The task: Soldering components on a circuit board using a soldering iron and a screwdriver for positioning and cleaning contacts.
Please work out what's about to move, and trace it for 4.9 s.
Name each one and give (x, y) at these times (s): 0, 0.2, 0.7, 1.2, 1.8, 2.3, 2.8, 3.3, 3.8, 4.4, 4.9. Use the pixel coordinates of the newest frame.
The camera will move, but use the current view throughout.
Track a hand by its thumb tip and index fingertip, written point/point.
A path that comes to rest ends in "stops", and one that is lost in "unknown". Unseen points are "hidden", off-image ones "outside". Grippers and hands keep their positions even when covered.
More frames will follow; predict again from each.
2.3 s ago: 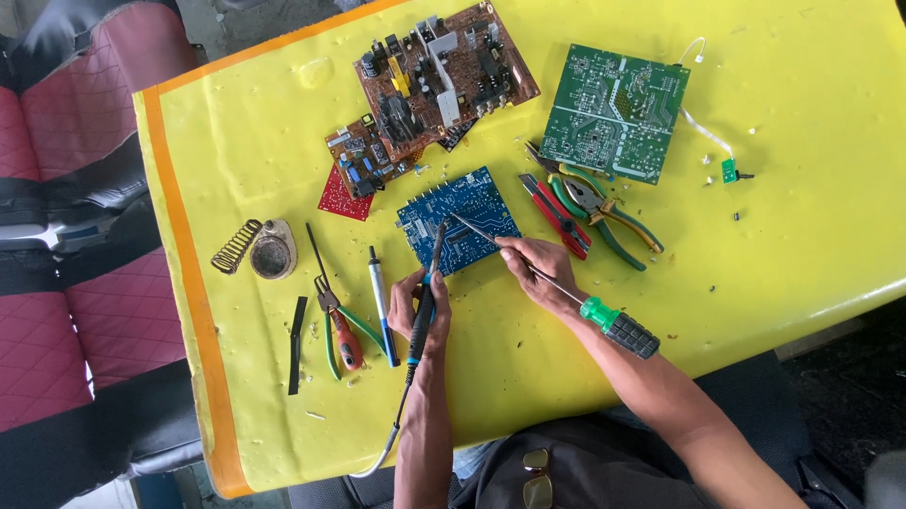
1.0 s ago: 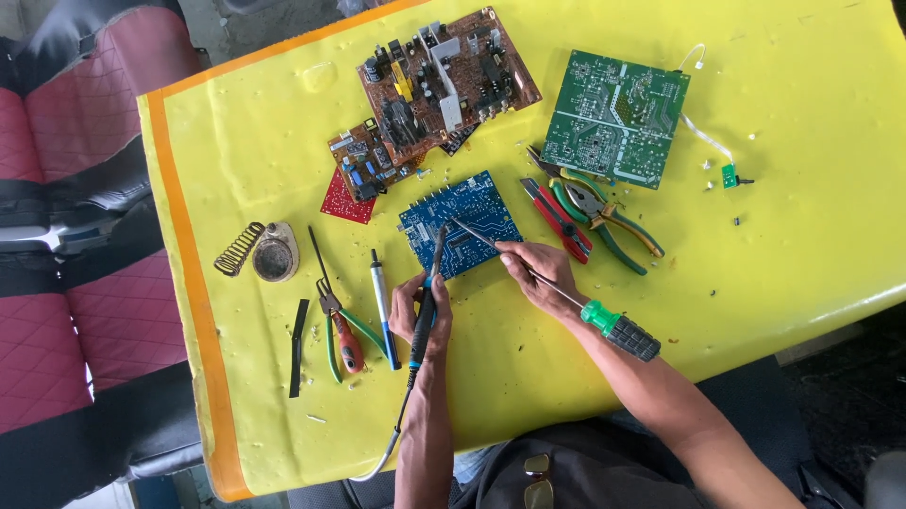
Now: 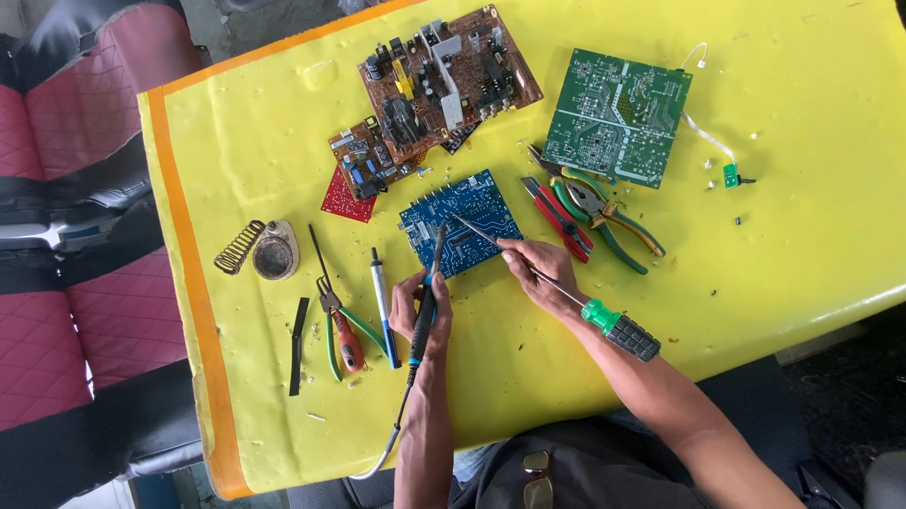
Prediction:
black and blue soldering iron: (426, 305) (428, 306) (430, 305) (431, 305) (431, 307) (423, 305) (418, 299) (415, 292) stops
left hand: (436, 276)/(424, 272) (435, 278)/(423, 274) (440, 278)/(429, 274) (441, 280)/(431, 274) (442, 280)/(431, 276) (432, 275)/(422, 273) (426, 270)/(415, 267) (421, 264)/(411, 262) stops
right hand: (506, 255)/(500, 248) (510, 255)/(502, 250) (507, 254)/(499, 247) (506, 255)/(498, 247) (503, 244)/(495, 237) (496, 240)/(489, 234) (497, 243)/(490, 233) (498, 243)/(493, 235) (499, 241)/(492, 233) (496, 243)/(492, 237) (502, 238)/(497, 230)

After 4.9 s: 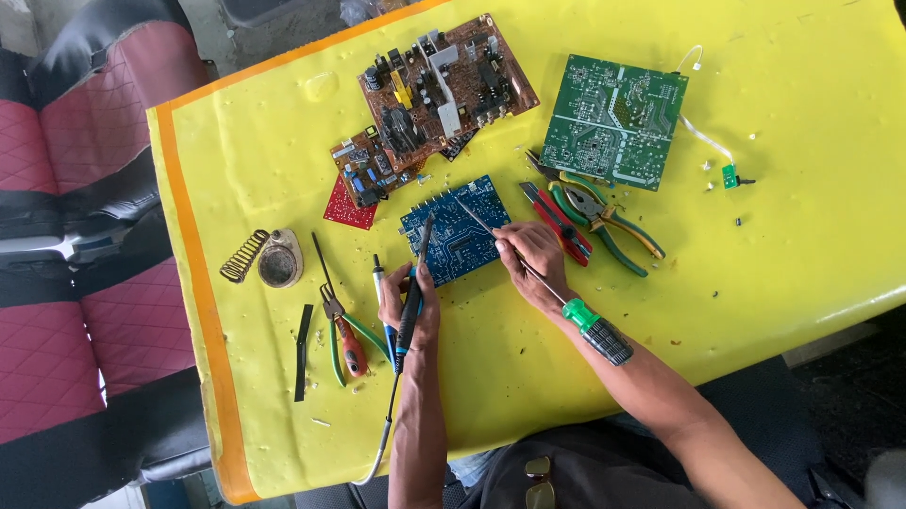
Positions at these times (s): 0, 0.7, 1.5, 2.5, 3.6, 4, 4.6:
screwdriver with green and black handle: (542, 280) (544, 280) (545, 282) (560, 270) (559, 282) stops

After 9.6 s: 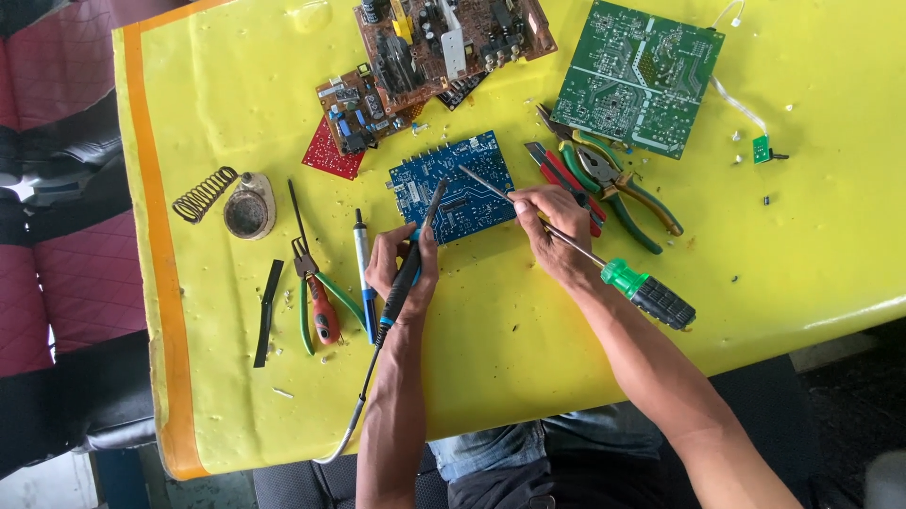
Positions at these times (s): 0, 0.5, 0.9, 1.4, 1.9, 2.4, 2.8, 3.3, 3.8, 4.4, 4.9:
right hand: (520, 201)/(510, 195) (518, 204)/(507, 198) (523, 199)/(511, 193) (508, 213)/(499, 205) (526, 205)/(513, 197) (509, 211)/(500, 204) (527, 198)/(516, 194) (508, 213)/(501, 206) (524, 198)/(514, 191) (507, 215)/(497, 207) (525, 200)/(516, 192)

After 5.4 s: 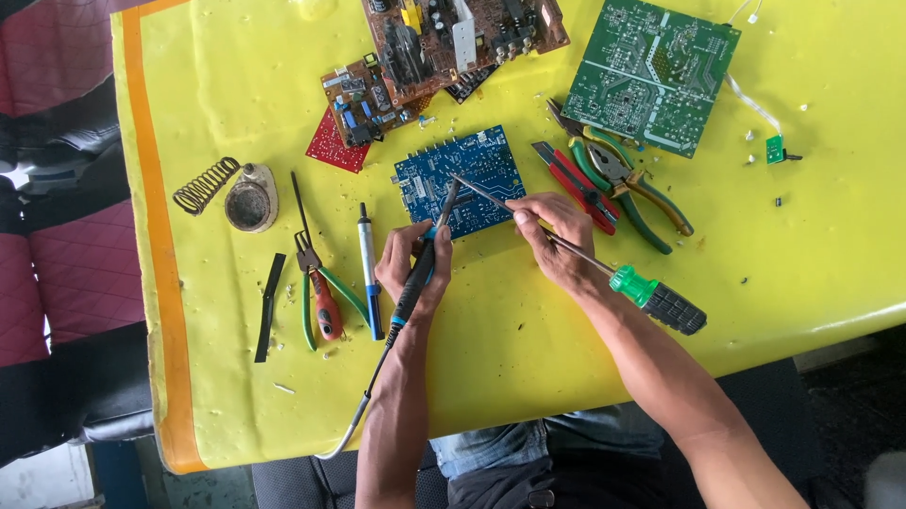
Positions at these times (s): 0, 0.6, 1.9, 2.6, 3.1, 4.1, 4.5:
black and blue soldering iron: (423, 264) (411, 263) (402, 262) (405, 265) stops
left hand: (442, 231)/(432, 224) (428, 229)/(418, 223) (417, 227)/(407, 222) (420, 229)/(412, 224) (417, 227)/(409, 224) (421, 227)/(412, 222) (425, 228)/(414, 222)

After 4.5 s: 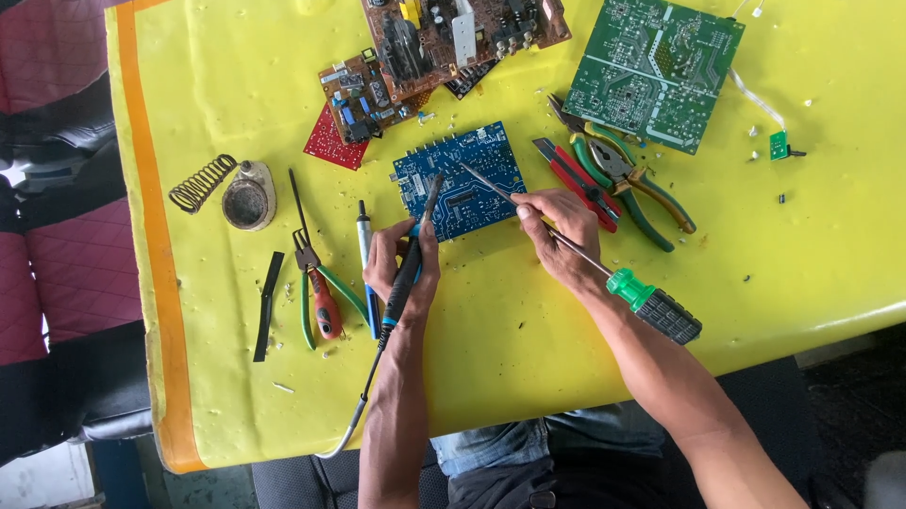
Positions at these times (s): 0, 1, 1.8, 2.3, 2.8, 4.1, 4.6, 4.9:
screwdriver with green and black handle: (579, 250) (570, 215) (573, 229) stops
right hand: (523, 206)/(513, 197) (509, 184)/(497, 178) (508, 194)/(500, 189) stops

